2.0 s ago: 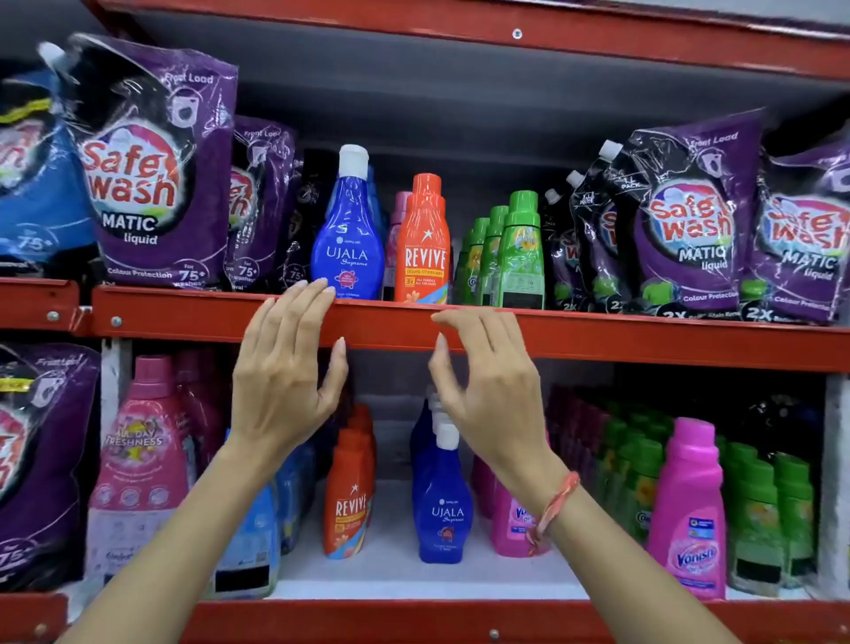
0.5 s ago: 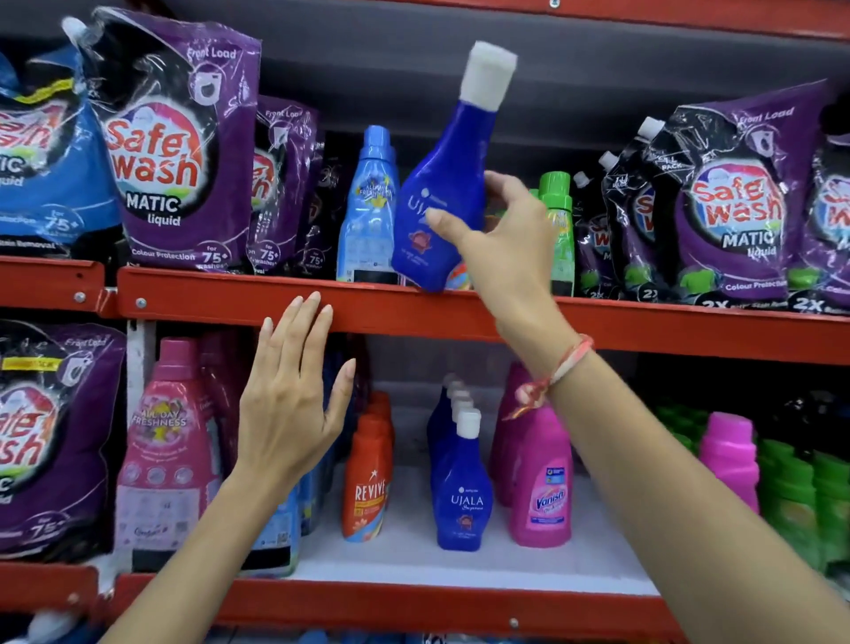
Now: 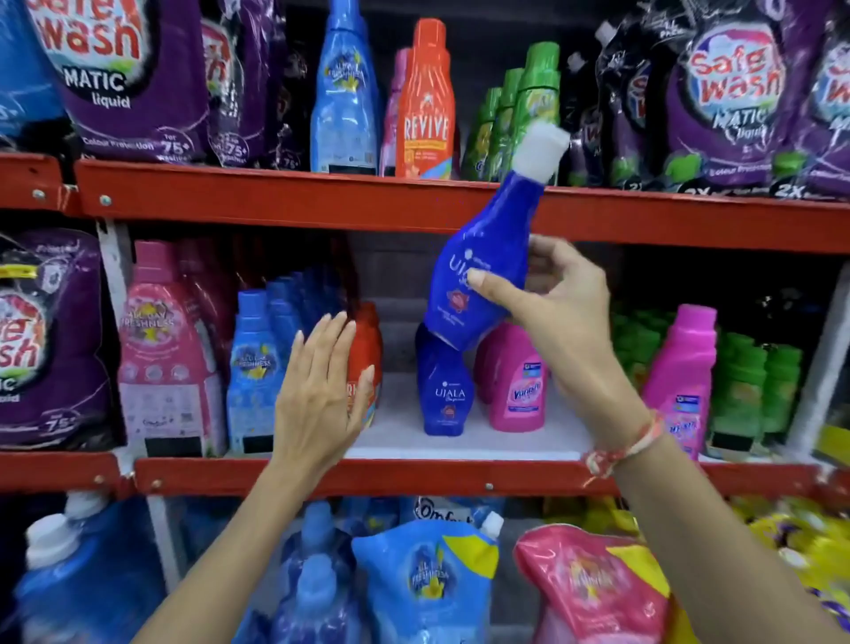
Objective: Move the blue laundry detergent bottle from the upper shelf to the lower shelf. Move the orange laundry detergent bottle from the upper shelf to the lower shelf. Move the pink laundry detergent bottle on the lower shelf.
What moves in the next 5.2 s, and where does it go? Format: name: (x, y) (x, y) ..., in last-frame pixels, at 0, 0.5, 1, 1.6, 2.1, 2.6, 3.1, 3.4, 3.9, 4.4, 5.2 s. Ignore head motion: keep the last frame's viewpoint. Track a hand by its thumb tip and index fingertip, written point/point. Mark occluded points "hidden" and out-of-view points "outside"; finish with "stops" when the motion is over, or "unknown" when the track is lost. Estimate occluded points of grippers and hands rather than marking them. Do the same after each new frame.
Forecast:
dark blue Ujala bottle: (489, 252) (466, 381) (459, 397) stops
orange Revive bottle: (425, 104) (425, 104) (425, 104) (425, 104) (425, 104) (441, 62) (472, 130) (420, 295) (382, 394) (370, 400) (371, 402)
left hand: (366, 365)/(346, 322) (361, 429)/(343, 393) (356, 449)/(335, 418) (357, 449)/(331, 452) (354, 440)/(330, 449) (355, 443)/(331, 446) (357, 447)/(331, 452) (348, 441)/(332, 449) (341, 438)/(332, 442) (342, 441)/(331, 439) (345, 446)/(330, 443)
right hand: (471, 276)/(506, 245) (455, 395)/(483, 371) (448, 414)/(472, 390) (473, 272)/(481, 254) (412, 116)/(444, 120) (427, 111)/(463, 103) (457, 178)/(487, 158) (402, 327)/(439, 299) (363, 408)/(399, 387) (353, 418)/(385, 392) (620, 414)/(691, 416)

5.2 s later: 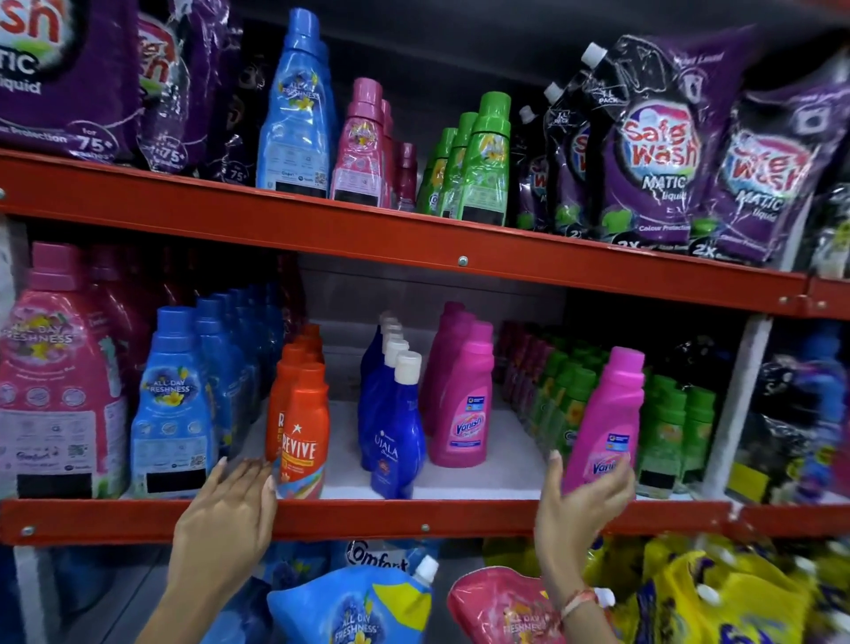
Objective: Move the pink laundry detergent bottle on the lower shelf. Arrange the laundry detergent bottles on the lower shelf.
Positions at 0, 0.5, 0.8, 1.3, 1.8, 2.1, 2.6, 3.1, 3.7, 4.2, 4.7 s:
orange Revive bottle: (303, 436) (303, 436) (303, 436) (303, 436) (303, 436) (303, 436) (293, 434) (285, 435) stops
pink Vanish bottle: (607, 425) (608, 424) (564, 420) (484, 416) stops
left hand: (270, 483)/(254, 479) (268, 478)/(258, 476) (267, 479)/(257, 480) (268, 483)/(253, 487) (252, 456)/(265, 454) (253, 419)/(288, 452) (236, 412)/(283, 431) (224, 418)/(269, 433) (330, 418)/(358, 424) (352, 409)/(371, 430) (346, 409)/(372, 459)
right hand: (556, 452)/(621, 455) (575, 448)/(638, 452) (526, 439)/(590, 436) (459, 441)/(512, 421) (442, 420)/(455, 397) (347, 431)/(330, 454) (334, 421)/(317, 451) (317, 425)/(303, 449) (410, 426)/(385, 442) (427, 434)/(403, 451) (430, 422)/(413, 447)

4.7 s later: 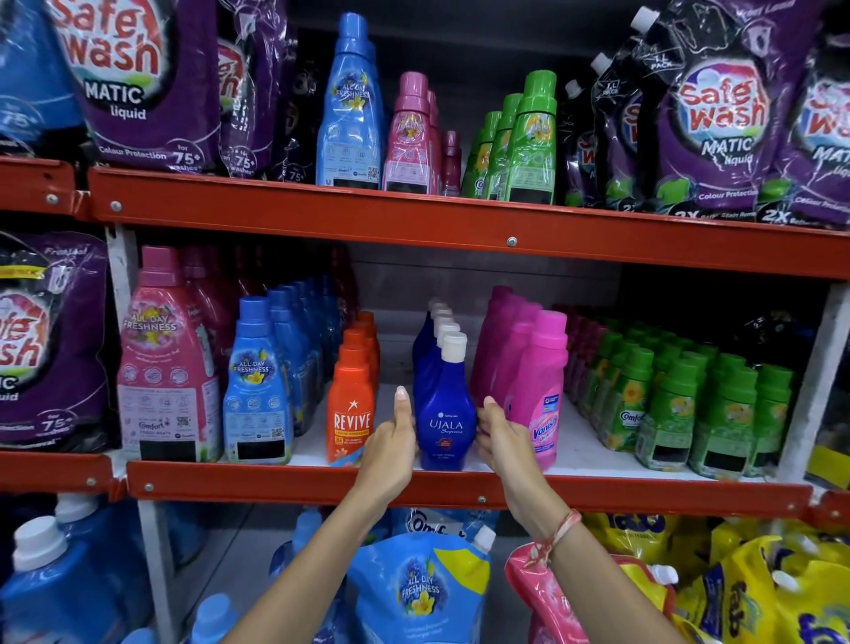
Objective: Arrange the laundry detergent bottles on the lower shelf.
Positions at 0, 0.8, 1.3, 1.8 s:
left hand: (406, 385)/(430, 433) (404, 390)/(432, 399) (517, 397)/(524, 444) (515, 404)/(526, 462)
right hand: (484, 399)/(468, 423) (557, 400)/(537, 396) (578, 402)/(542, 429) (569, 422)/(550, 433)

